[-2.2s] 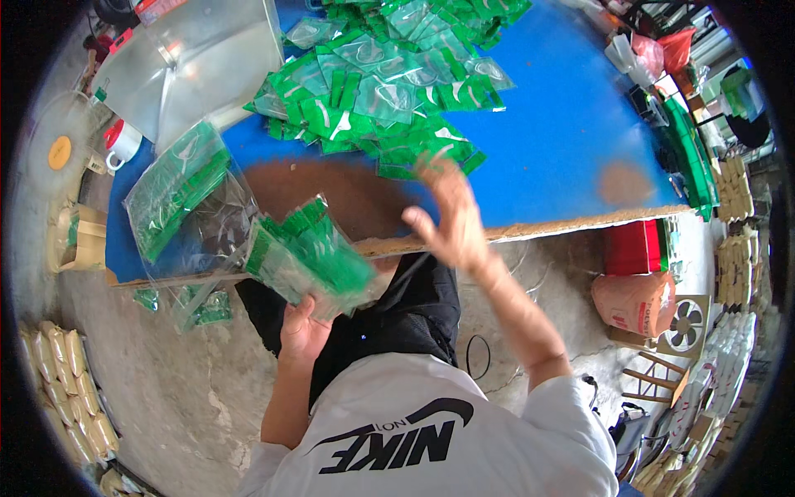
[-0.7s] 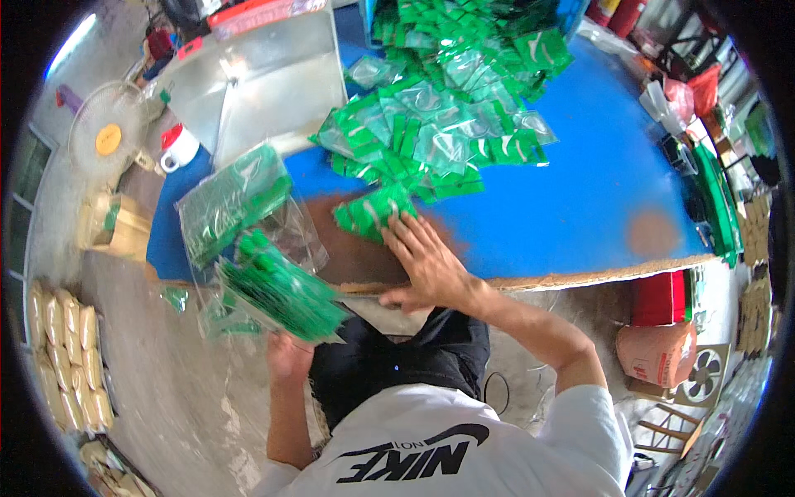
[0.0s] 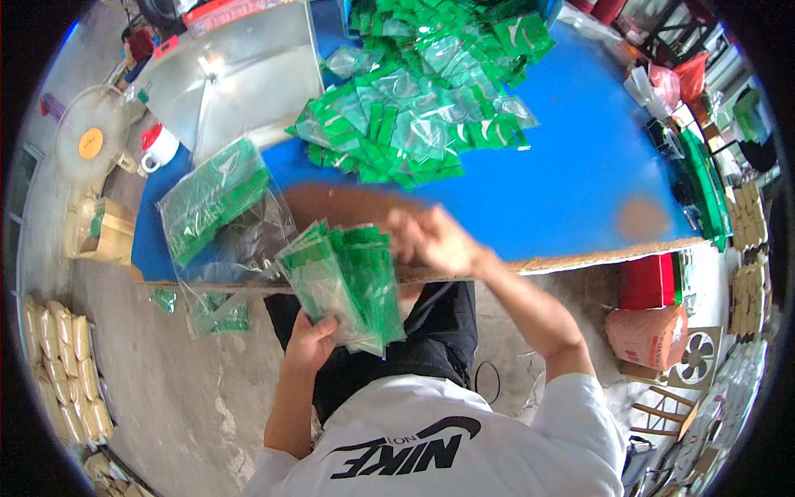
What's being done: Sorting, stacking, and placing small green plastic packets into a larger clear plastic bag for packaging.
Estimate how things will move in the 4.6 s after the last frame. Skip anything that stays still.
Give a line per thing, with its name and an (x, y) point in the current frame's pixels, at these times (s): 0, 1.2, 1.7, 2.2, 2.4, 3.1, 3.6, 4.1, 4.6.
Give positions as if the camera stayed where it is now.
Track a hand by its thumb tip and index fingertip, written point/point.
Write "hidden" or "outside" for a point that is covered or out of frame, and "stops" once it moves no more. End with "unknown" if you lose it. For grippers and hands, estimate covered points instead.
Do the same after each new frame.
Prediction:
stack of green packets: (343, 283) (323, 285) (336, 288) (335, 329) (313, 319) (327, 275) (315, 280) (331, 286) (326, 284)
small green packet: (435, 168) (435, 168) (432, 173) (417, 243) (419, 235) hidden hidden hidden hidden
small green packet: hidden hidden hidden (423, 167) (423, 167) (419, 170) (391, 238) hidden hidden
left hand: (332, 322)/(336, 288) (325, 326)/(324, 294) (336, 327)/(331, 296) (339, 367)/(332, 313) (314, 358)/(305, 306) (311, 320)/(317, 288) (315, 318)/(320, 286) (335, 317)/(331, 291) (333, 316)/(328, 289)
right hand: (394, 215)/(396, 213) (427, 249)/(423, 220) (416, 225)/(439, 179) (435, 249)/(436, 229) (436, 229)/(431, 213) (412, 231)/(437, 176) (400, 257)/(397, 247) (401, 179)/(391, 158) (408, 150)/(405, 145)

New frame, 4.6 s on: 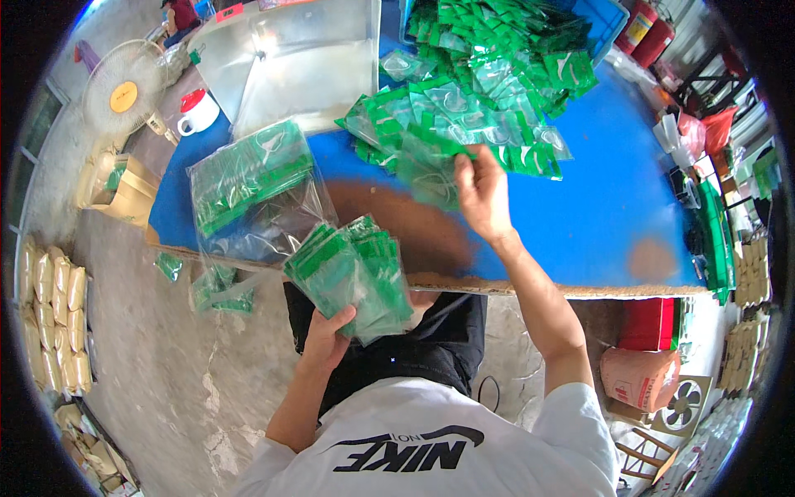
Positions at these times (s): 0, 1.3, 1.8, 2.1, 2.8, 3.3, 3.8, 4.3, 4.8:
stack of green packets: (350, 277) (320, 282) (331, 291) (337, 299) (334, 279) (355, 280) (356, 290) (350, 278) (359, 256)
small green packet: (432, 166) (412, 208) (409, 214) (413, 200) (432, 204) (391, 261) hidden hidden hidden
small green packet: hidden hidden hidden hidden hidden hidden (464, 121) (408, 218) hidden
left hand: (354, 309)/(350, 282) (309, 315)/(317, 290) (318, 318)/(338, 297) (313, 316)/(337, 303) (311, 307)/(333, 284) (346, 309)/(351, 288) (355, 315)/(358, 296) (348, 306)/(350, 281) (357, 293)/(349, 257)
right hand: (455, 160)/(452, 155) (389, 281)/(393, 238) (430, 236)/(432, 219) (441, 216)/(437, 212) (401, 279)/(404, 262) (417, 283)/(404, 256) (444, 163)/(460, 138) (407, 255)/(403, 245) (461, 218)/(471, 179)

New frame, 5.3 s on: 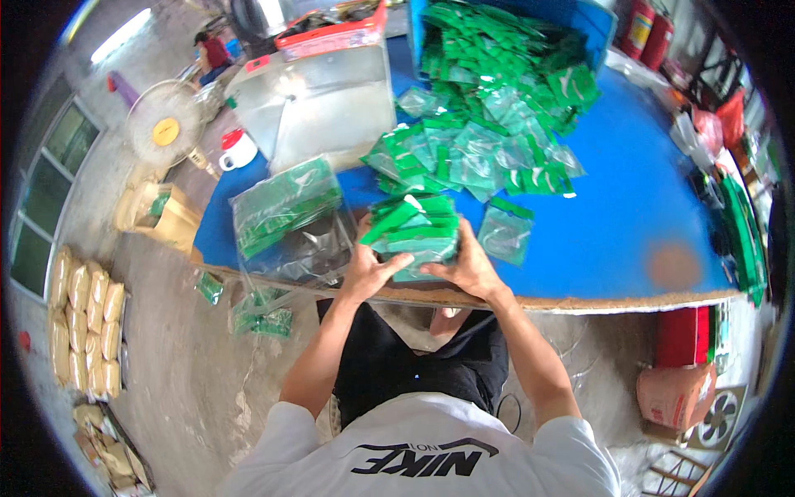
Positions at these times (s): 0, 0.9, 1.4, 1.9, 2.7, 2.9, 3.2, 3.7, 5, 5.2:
stack of green packets: (414, 234) (422, 233) (393, 248) (419, 296) (433, 239) (434, 230) (382, 262) (441, 189) (340, 231) (326, 235)
large clear plastic bag of green packets: (292, 221) (292, 221) (292, 221) (292, 221) (292, 221) (295, 225) (292, 218) (304, 227) (320, 241) (324, 239)
left hand: (411, 258)/(398, 218) (429, 271)/(396, 200) (407, 293)/(405, 249) (366, 283)/(393, 245) (263, 277)/(274, 244) (270, 266)/(273, 243) (287, 249)/(285, 240) (330, 244)/(326, 239) (334, 219)/(317, 198) (267, 191)/(272, 187)
right hand: (424, 268)/(445, 217) (426, 278)/(441, 225) (430, 271)/(436, 253) (438, 314)/(446, 267) (429, 265)/(474, 215) (435, 251)/(479, 204) (396, 265)/(396, 238) (469, 193)/(446, 192) (339, 215)/(345, 204) (332, 213)/(353, 202)

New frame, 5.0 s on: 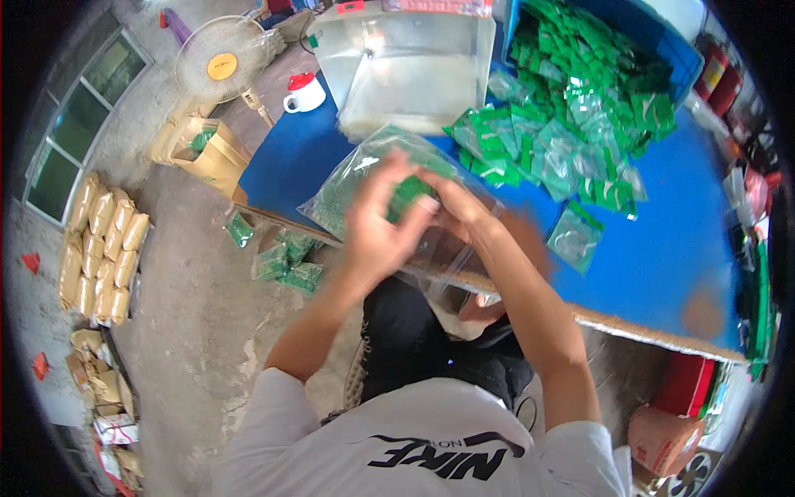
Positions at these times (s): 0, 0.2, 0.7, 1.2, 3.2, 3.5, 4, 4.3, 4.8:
stack of green packets: (410, 199) (395, 200) (410, 206) (401, 221) hidden hidden hidden hidden hidden
large clear plastic bag of green packets: (391, 205) (391, 204) (418, 197) (424, 210) (438, 211) (432, 209) (437, 219) (437, 212) (414, 151)
left hand: (417, 186)/(402, 160) (337, 142)/(339, 138) (352, 154)/(377, 153) (381, 186)/(385, 153) (381, 184)/(363, 165) (328, 204)/(329, 194) (360, 277)/(371, 272) (364, 274)/(366, 270) (277, 99)/(287, 97)
right hand: (416, 182)/(418, 172) (411, 178)/(428, 171) (431, 168)/(454, 173) (411, 219)/(458, 188) (622, 412)/(628, 414) (563, 306)/(566, 292) (518, 280)/(513, 267) (523, 266)/(519, 253) (546, 89)/(538, 95)

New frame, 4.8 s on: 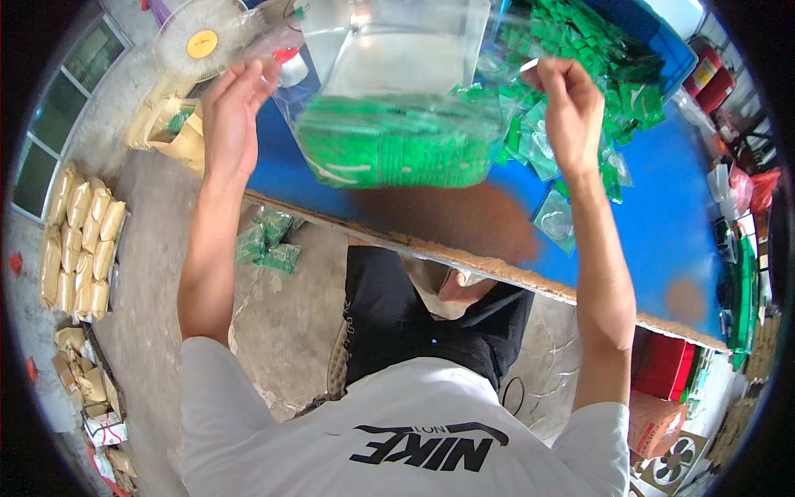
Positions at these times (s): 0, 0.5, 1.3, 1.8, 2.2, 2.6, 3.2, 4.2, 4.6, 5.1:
large clear plastic bag of green packets: (397, 124) (403, 150) (405, 213) (400, 212) (391, 241) (303, 278) hidden hidden hidden hidden
small green packet: (558, 219) (558, 219) (558, 219) (558, 219) (558, 219) (558, 219) (481, 237) (408, 249) hidden hidden
small green packet: hidden hidden hidden hidden hidden hidden hidden (481, 130) (429, 266) hidden
bunch of green packets: hidden hidden hidden hidden hidden hidden hidden hidden (425, 281) (372, 242)
small green packet: hidden hidden hidden hidden hidden hidden hidden hidden (465, 117) (430, 126)
left hand: (257, 69)/(267, 67) (277, 95)/(290, 96) (310, 195)/(309, 217) (306, 173)/(291, 165) (336, 234)/(305, 230) (286, 308)/(312, 293) (359, 257)/(391, 283) (410, 274)/(409, 258) (403, 278)/(414, 267) (379, 258)/(367, 237)
right hand: (537, 67)/(528, 73) (517, 83)/(512, 91) (491, 222)/(489, 238) (510, 187)/(517, 189) (439, 191)/(466, 177) (381, 297)/(376, 277) (485, 282)/(497, 238) (462, 170)/(479, 129) (447, 264)/(444, 249) (447, 138)/(449, 121)

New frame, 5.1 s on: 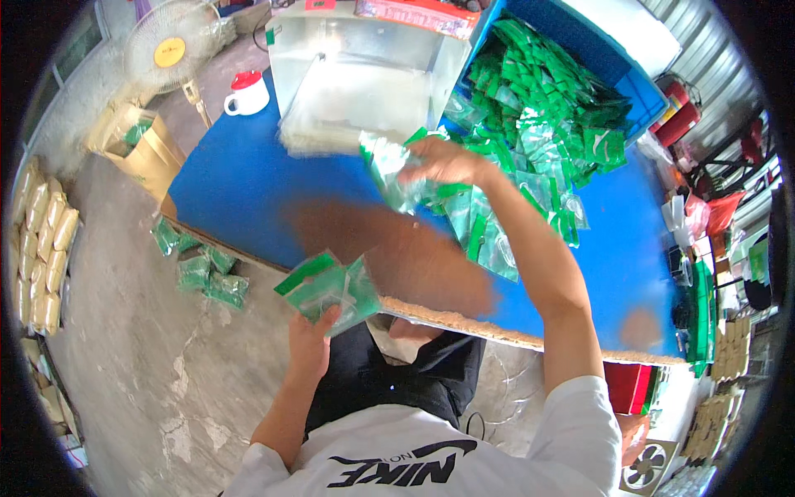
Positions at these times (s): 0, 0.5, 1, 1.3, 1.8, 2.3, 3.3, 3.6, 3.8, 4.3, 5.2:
bunch of green packets: (329, 292) (353, 300) (391, 300) (391, 312) (387, 311) (385, 302) (369, 313) (360, 299) (351, 301) (362, 308) (369, 313)
small green packet: hidden (416, 157) (401, 301) hidden hidden hidden hidden hidden hidden hidden hidden
small green packet: hidden hidden hidden (502, 213) (502, 213) (474, 223) hidden hidden hidden hidden hidden
small green packet: hidden hidden hidden hidden hidden hidden (431, 182) (393, 281) hidden hidden hidden
left hand: (337, 310)/(324, 286) (354, 321)/(351, 302) (392, 322)/(398, 306) (391, 337)/(393, 315) (391, 334)/(389, 316) (391, 336)/(386, 314) (370, 341)/(369, 316) (359, 327)/(354, 305) (356, 332)/(352, 307) (365, 336)/(362, 311) (369, 343)/(371, 317)
right hand: (409, 185)/(411, 165) (435, 163)/(432, 145) (414, 310)/(425, 284) (467, 301)/(481, 272) (454, 290)/(452, 266) (457, 278)/(463, 247) (425, 221)/(435, 184) (423, 248)/(423, 224) (427, 237)/(431, 205) (442, 264)/(447, 237) (451, 288)/(452, 259)

